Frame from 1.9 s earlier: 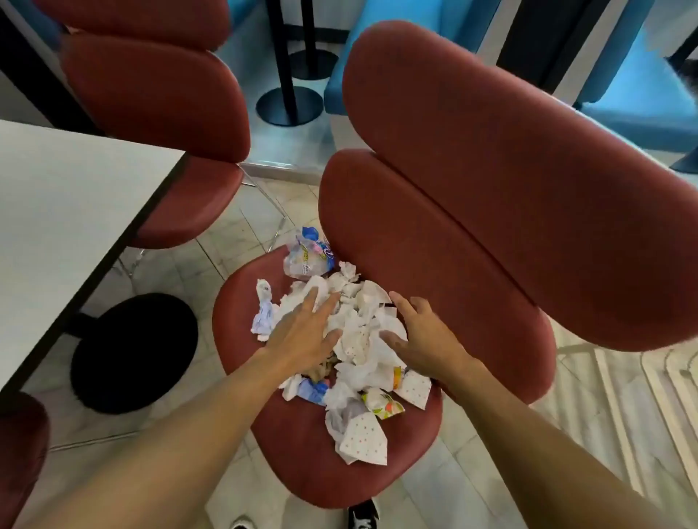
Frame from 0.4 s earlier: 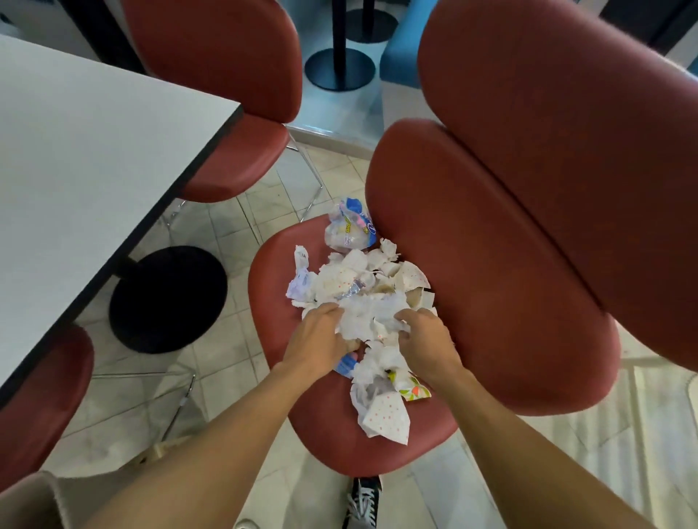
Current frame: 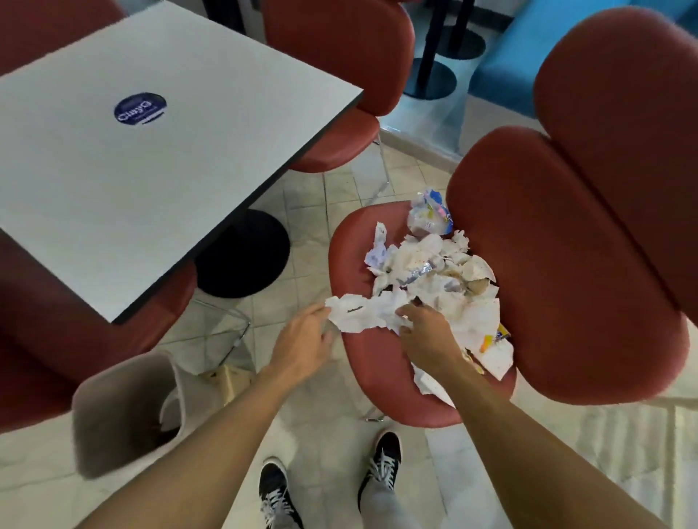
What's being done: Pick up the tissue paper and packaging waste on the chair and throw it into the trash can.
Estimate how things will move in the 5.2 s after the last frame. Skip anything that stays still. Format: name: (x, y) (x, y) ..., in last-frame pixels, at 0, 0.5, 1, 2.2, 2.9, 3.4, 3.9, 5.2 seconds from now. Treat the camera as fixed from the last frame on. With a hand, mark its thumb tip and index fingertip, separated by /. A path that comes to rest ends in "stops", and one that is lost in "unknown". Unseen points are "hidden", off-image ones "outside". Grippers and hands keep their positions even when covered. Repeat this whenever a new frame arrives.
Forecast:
crumpled white tissue: (348, 312) (147, 398) (55, 438) hidden hidden hidden hidden hidden
crumpled white tissue: (389, 310) (194, 377) (101, 418) hidden hidden hidden hidden hidden
flattened dotted paper cup: (434, 386) (434, 386) (434, 386) (434, 386) (446, 383) (433, 372) (380, 355) hidden
yellow-green snack wrapper: (462, 361) (462, 361) (462, 361) (462, 361) (455, 359) (452, 359) (412, 337) hidden
left hand: (326, 328)/(335, 312) (129, 427)/(126, 400) (56, 471)/(47, 442) (386, 363)/(386, 342) (445, 377)/(442, 357) (433, 364)/(425, 355) (378, 347)/(370, 338) (101, 424)/(84, 421)
right hand: (405, 328)/(396, 314) (216, 390)/(205, 377) (111, 430)/(113, 404) (424, 384)/(428, 362) (465, 373)/(466, 351) (461, 369)/(462, 360) (420, 349)/(422, 341) (136, 414)/(144, 383)

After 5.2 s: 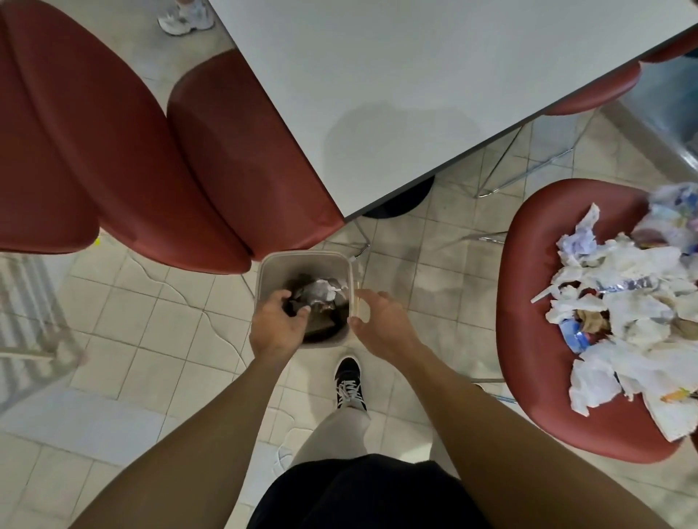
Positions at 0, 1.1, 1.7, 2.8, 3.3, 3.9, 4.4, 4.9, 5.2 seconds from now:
crumpled white tissue: (593, 381) (593, 381) (581, 371) (501, 306) (363, 285) (292, 291) (304, 298) stops
flattened dotted paper cup: (676, 418) (676, 418) (674, 405) (583, 329) (424, 295) hidden hidden hidden hidden
left hand: (308, 305)/(290, 293) (604, 399)/(599, 376) (591, 386)/(593, 379) (530, 316)/(523, 317) (371, 294)/(366, 294) (295, 304)/(279, 291) (360, 300)/(357, 291) (531, 308)/(522, 294) (607, 335)/(601, 321)
right hand: (352, 315)/(356, 287) (656, 412)/(643, 406) (663, 402)/(697, 405) (600, 348)/(596, 348) (441, 310)/(438, 305) (335, 314)/(342, 302) (427, 327)/(434, 312) (600, 352)/(597, 341) (657, 375)/(658, 364)

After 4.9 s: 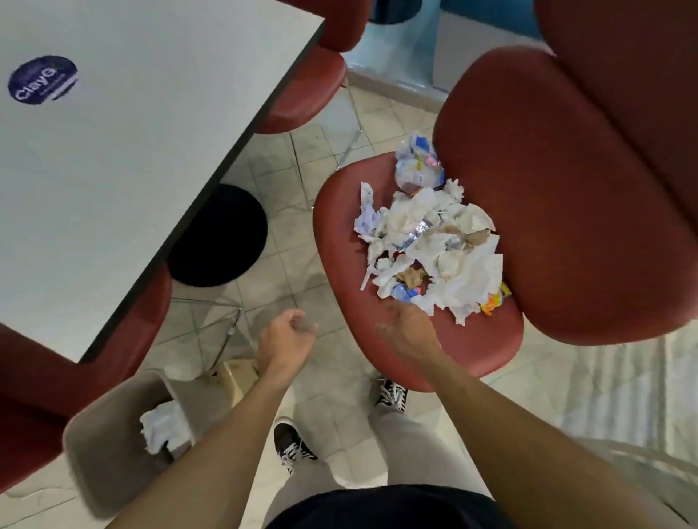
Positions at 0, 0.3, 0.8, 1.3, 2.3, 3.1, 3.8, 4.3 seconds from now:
white tissue piece: hidden (433, 293) (435, 296) (436, 300) (228, 390) (68, 501) hidden hidden
large white tissue: (458, 294) (458, 294) (454, 293) (456, 285) (282, 361) (107, 439) hidden hidden
small blue wrapper: (405, 292) (405, 292) (405, 292) (405, 292) (405, 292) (405, 292) (405, 292) (402, 306)
left hand: (315, 322)/(307, 313) (397, 298)/(389, 289) (430, 304)/(436, 294) (416, 295)/(425, 293) (214, 393)/(224, 381) (75, 495)/(77, 483) (266, 376)/(270, 365) (408, 320)/(411, 306)
right hand: (380, 327)/(381, 314) (448, 305)/(450, 293) (478, 283)/(473, 273) (475, 284)/(464, 279) (277, 371)/(267, 364) (114, 463)/(107, 456) (334, 347)/(331, 333) (443, 311)/(440, 291)

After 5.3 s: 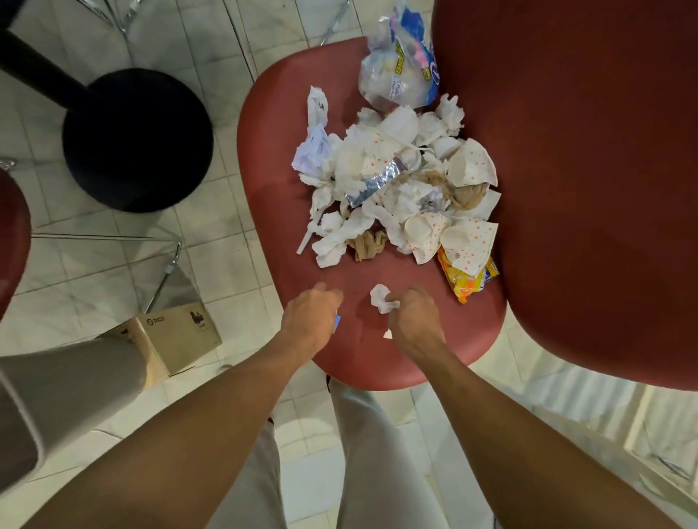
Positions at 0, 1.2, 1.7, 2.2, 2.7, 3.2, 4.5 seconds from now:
small blue wrapper: (336, 322) outside outside hidden hidden hidden hidden
white tissue strip: (384, 300) outside outside hidden hidden hidden hidden
crumpled brown paper: (369, 244) (369, 244) (369, 244) (369, 244) (369, 244) (364, 242) (287, 289)
twisted white tissue: (342, 230) (342, 230) (342, 230) (342, 230) (342, 230) (355, 220) (213, 295)
left hand: (323, 310)/(331, 307) outside outside (13, 395)/(18, 385) (256, 290)/(259, 274) (348, 233)/(365, 206) (195, 291)/(209, 285)
right hand: (401, 312)/(389, 298) outside outside (127, 390)/(128, 335) (326, 288)/(325, 261) (362, 248)/(363, 230) (324, 298)/(316, 298)

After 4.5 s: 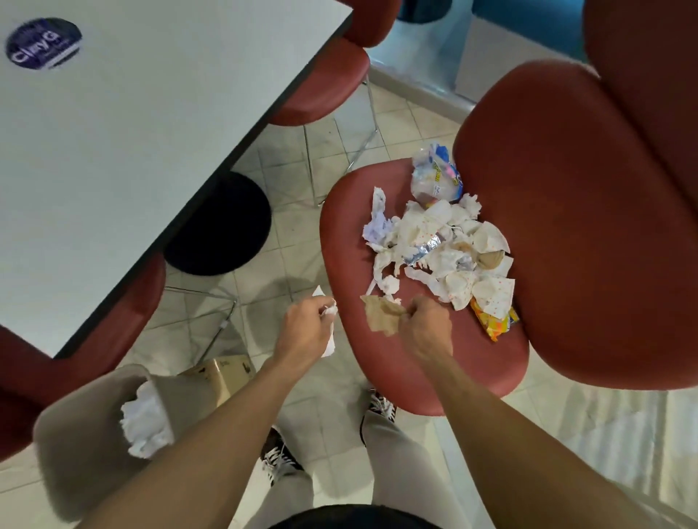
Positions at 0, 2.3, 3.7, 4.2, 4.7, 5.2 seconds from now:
crumpled brown paper: (383, 313) hidden (154, 406) (154, 406) (154, 406) hidden
small white tissue scrap: (389, 287) (391, 292) (291, 343) (92, 475) outside hidden
small white tissue scrap: hidden (388, 280) (328, 312) (188, 409) (110, 448) hidden
left hand: (331, 309)/(337, 307) (379, 314)/(389, 299) (282, 343)/(295, 333) (104, 455)/(119, 440) (16, 493)/(36, 477) (181, 392)/(191, 392)
right hand: (414, 316)/(406, 318) (396, 292)/(387, 279) (327, 317)/(324, 313) (184, 425)/(184, 401) (102, 467)/(92, 429) (259, 387)/(257, 356)

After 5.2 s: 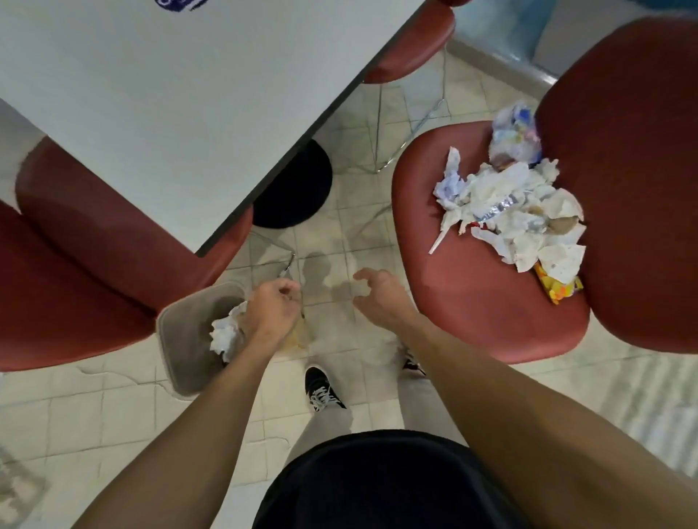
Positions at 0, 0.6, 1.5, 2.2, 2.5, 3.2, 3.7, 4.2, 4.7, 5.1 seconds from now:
crushed dotted paper cup: (526, 250) (526, 250) (540, 253) (462, 244) (371, 267) (185, 337) hidden hidden hidden hidden
flattened dotted paper cup: (562, 261) (562, 261) (562, 253) (494, 245) (415, 261) (227, 327) hidden hidden hidden hidden
left hand: (295, 293)/(304, 293) (499, 260)/(505, 253) (538, 252)/(547, 239) (459, 246)/(468, 228) (369, 272)/(369, 247) (189, 350)/(176, 326) (226, 329)/(214, 307) (380, 276)/(372, 245) (514, 255)/(513, 235) (545, 257)/(504, 238)
right hand: (359, 297)/(355, 275) (549, 283)/(551, 264) (562, 259)/(582, 241) (495, 247)/(515, 218) (417, 264)/(430, 229) (218, 330)/(232, 279) (260, 314)/(268, 272) (418, 277)/(433, 243) (542, 274)/(554, 256) (544, 255)/(551, 235)

